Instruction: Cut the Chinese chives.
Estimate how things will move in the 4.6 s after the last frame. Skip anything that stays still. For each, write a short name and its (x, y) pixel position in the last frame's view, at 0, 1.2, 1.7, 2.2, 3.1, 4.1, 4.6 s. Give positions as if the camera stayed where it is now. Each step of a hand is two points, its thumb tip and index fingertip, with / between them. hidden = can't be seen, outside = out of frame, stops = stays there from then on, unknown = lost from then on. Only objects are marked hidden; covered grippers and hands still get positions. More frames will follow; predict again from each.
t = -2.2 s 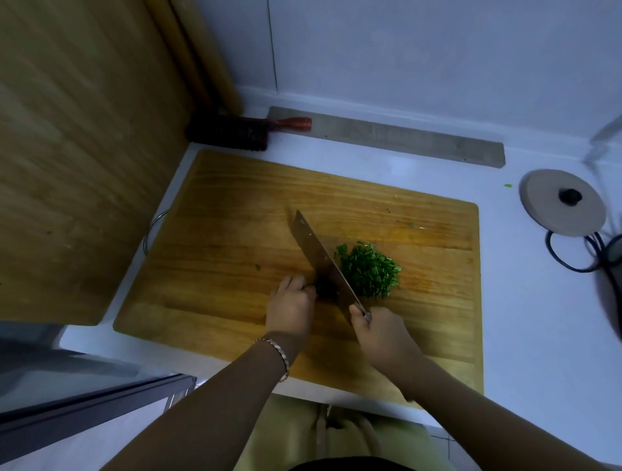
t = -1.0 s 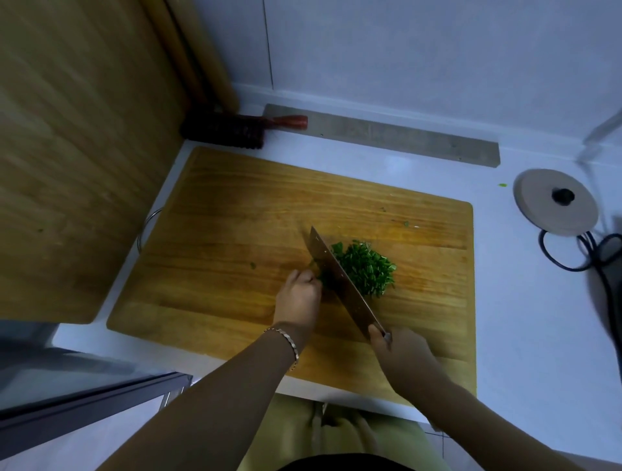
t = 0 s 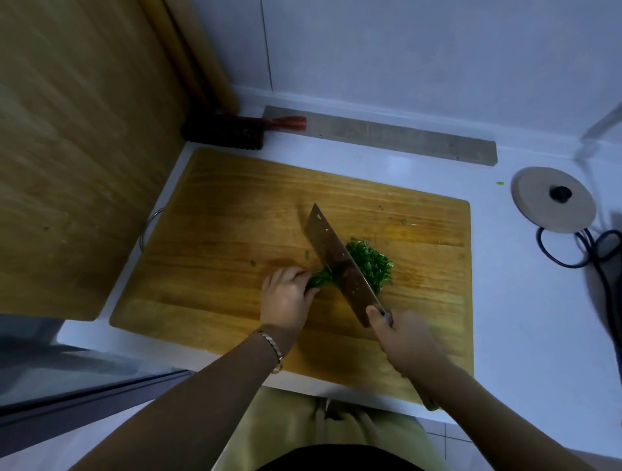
steel cleaver: (348, 277) (346, 279) (328, 262) (334, 283) (336, 281) (351, 270) (329, 276)
left hand: (313, 286)/(309, 273) (309, 281)/(313, 277) (307, 281)/(309, 278) (305, 283)/(308, 281) (294, 286)/(305, 274) (299, 279)/(301, 278) (300, 279)/(299, 283)
right hand: (367, 307)/(371, 338) (361, 309)/(365, 338) (343, 288)/(342, 314) (348, 313)/(351, 338) (354, 313)/(355, 339) (368, 300)/(370, 326) (349, 307)/(354, 332)

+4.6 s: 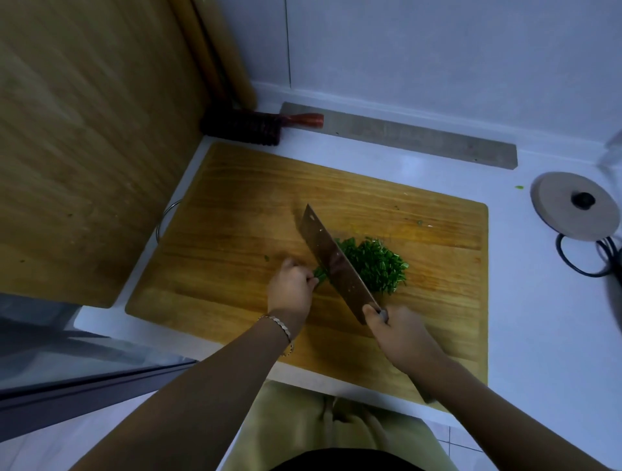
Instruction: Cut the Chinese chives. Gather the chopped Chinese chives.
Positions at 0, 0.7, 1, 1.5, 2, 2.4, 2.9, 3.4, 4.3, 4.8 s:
steel cleaver: (344, 274) (352, 279) (351, 278) (324, 265) (332, 280) (316, 265) (310, 277) (318, 280) (349, 267) (366, 292)
left hand: (313, 276)/(311, 279) (308, 283)/(310, 279) (314, 278)/(311, 266) (306, 279)/(309, 278) (299, 283)/(297, 276) (298, 280)/(300, 278) (268, 278)/(270, 270) (249, 264)/(252, 255) (249, 261)/(255, 252) (277, 257)/(286, 251)
right hand: (363, 305)/(367, 331) (368, 306)/(371, 330) (371, 309)/(372, 334) (342, 299)/(344, 323) (351, 311)/(354, 336) (331, 296)/(330, 319) (327, 308)/(329, 333) (335, 306)/(337, 329) (359, 294)/(358, 315) (393, 311)/(407, 332)

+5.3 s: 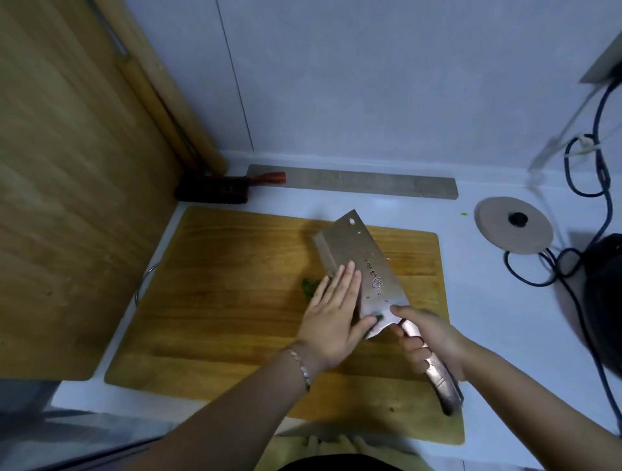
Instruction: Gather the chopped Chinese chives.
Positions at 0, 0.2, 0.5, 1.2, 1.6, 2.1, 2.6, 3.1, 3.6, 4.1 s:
steel cleaver: (373, 283) (381, 285) (381, 282) (361, 284) (348, 321) (353, 327) (354, 331) (394, 319) (453, 265) (418, 290)
green Chinese chives: (314, 288) (336, 295) (340, 296) (343, 299) (341, 286) (348, 288) (354, 287) (345, 297) stops
left hand: (378, 313)/(358, 267) (365, 306)/(337, 267) (362, 299)/(336, 269) (319, 271)/(317, 265) (336, 300)/(334, 256) (345, 290)/(343, 258) (370, 296)/(368, 261) (341, 274)/(332, 280) (332, 280)/(341, 274) (324, 274)/(326, 281)
right hand: (387, 308)/(403, 335) (400, 308)/(416, 333) (399, 306)/(415, 331) (387, 302)/(413, 322) (386, 331)/(404, 327) (392, 331)/(410, 329) (392, 334)/(414, 332) (431, 328)/(458, 335) (446, 299)/(467, 322) (414, 317)/(427, 323)

